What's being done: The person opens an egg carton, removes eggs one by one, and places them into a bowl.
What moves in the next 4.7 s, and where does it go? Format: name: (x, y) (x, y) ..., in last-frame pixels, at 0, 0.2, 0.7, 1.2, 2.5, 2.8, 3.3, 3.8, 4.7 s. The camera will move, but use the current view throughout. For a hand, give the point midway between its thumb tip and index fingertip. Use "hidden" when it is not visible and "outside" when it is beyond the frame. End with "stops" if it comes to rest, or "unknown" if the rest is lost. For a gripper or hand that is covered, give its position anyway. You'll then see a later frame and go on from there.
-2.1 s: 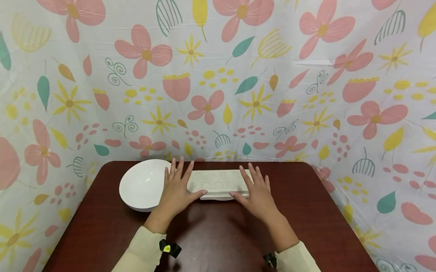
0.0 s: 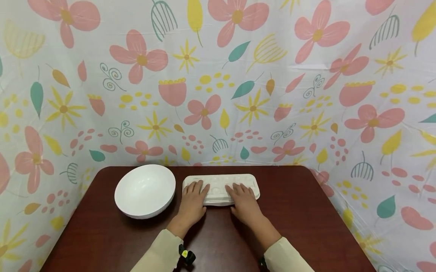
left hand: (214, 196) (214, 195) (215, 191) (219, 190) (222, 190) (222, 190) (219, 194) (217, 197) (203, 192)
right hand: (236, 197) (237, 195) (236, 193) (235, 191) (233, 191) (232, 192) (235, 193) (237, 194) (251, 193)

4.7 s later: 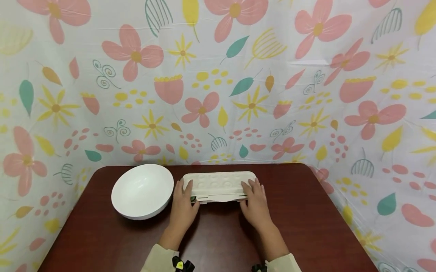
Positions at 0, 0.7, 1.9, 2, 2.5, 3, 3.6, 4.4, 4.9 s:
left hand: (202, 191) (194, 186) (188, 188) (188, 189) (189, 187) (190, 184) (193, 181) stops
right hand: (250, 192) (264, 186) (269, 183) (269, 184) (267, 182) (267, 180) (264, 178) stops

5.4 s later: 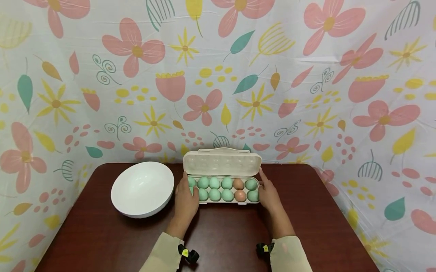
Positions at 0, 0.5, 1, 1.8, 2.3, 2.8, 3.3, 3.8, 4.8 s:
mint green egg: (191, 193) (191, 193) (191, 193) (191, 193) (191, 192) (192, 193) (192, 192) (192, 190) (170, 180)
left hand: (197, 179) (197, 182) (196, 184) (198, 183) (198, 187) (198, 191) (198, 191) (200, 188) (180, 178)

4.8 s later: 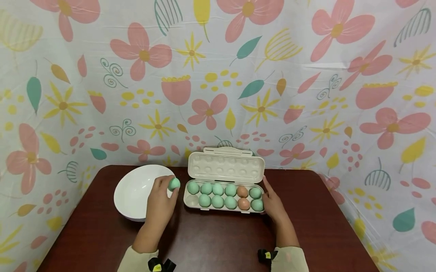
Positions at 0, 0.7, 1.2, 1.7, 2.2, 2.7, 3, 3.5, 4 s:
mint green egg: (174, 184) (160, 188) (157, 194) (158, 197) (159, 197) (158, 198) (158, 198) (156, 199) (154, 201)
left hand: (184, 183) (169, 186) (165, 193) (166, 196) (166, 196) (164, 196) (164, 195) (169, 187) (191, 187)

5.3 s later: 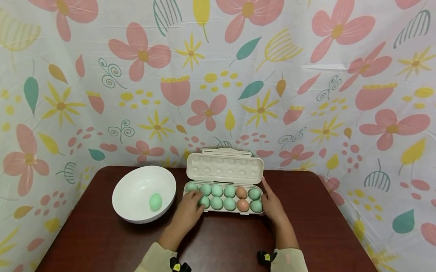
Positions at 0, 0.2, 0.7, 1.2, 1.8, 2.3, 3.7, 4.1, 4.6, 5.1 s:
mint green egg: (204, 202) (205, 202) (205, 202) (203, 200) (199, 192) (188, 185) (162, 186) (163, 191) (164, 194) (164, 196)
left hand: (212, 200) (212, 200) (212, 200) (212, 198) (208, 192) (197, 184) (170, 184) (172, 189) (173, 192) (173, 193)

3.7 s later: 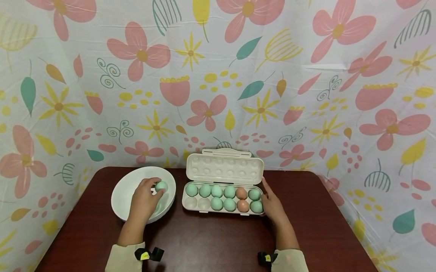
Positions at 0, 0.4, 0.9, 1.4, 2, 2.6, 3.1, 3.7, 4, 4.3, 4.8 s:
mint green egg: (161, 187) (163, 192) (164, 195) (163, 197) (163, 198) (162, 196) (158, 195) (153, 194) stops
left hand: (169, 185) (172, 190) (173, 193) (173, 194) (173, 197) (172, 194) (175, 185) (194, 187) (207, 193) (216, 197) (224, 201)

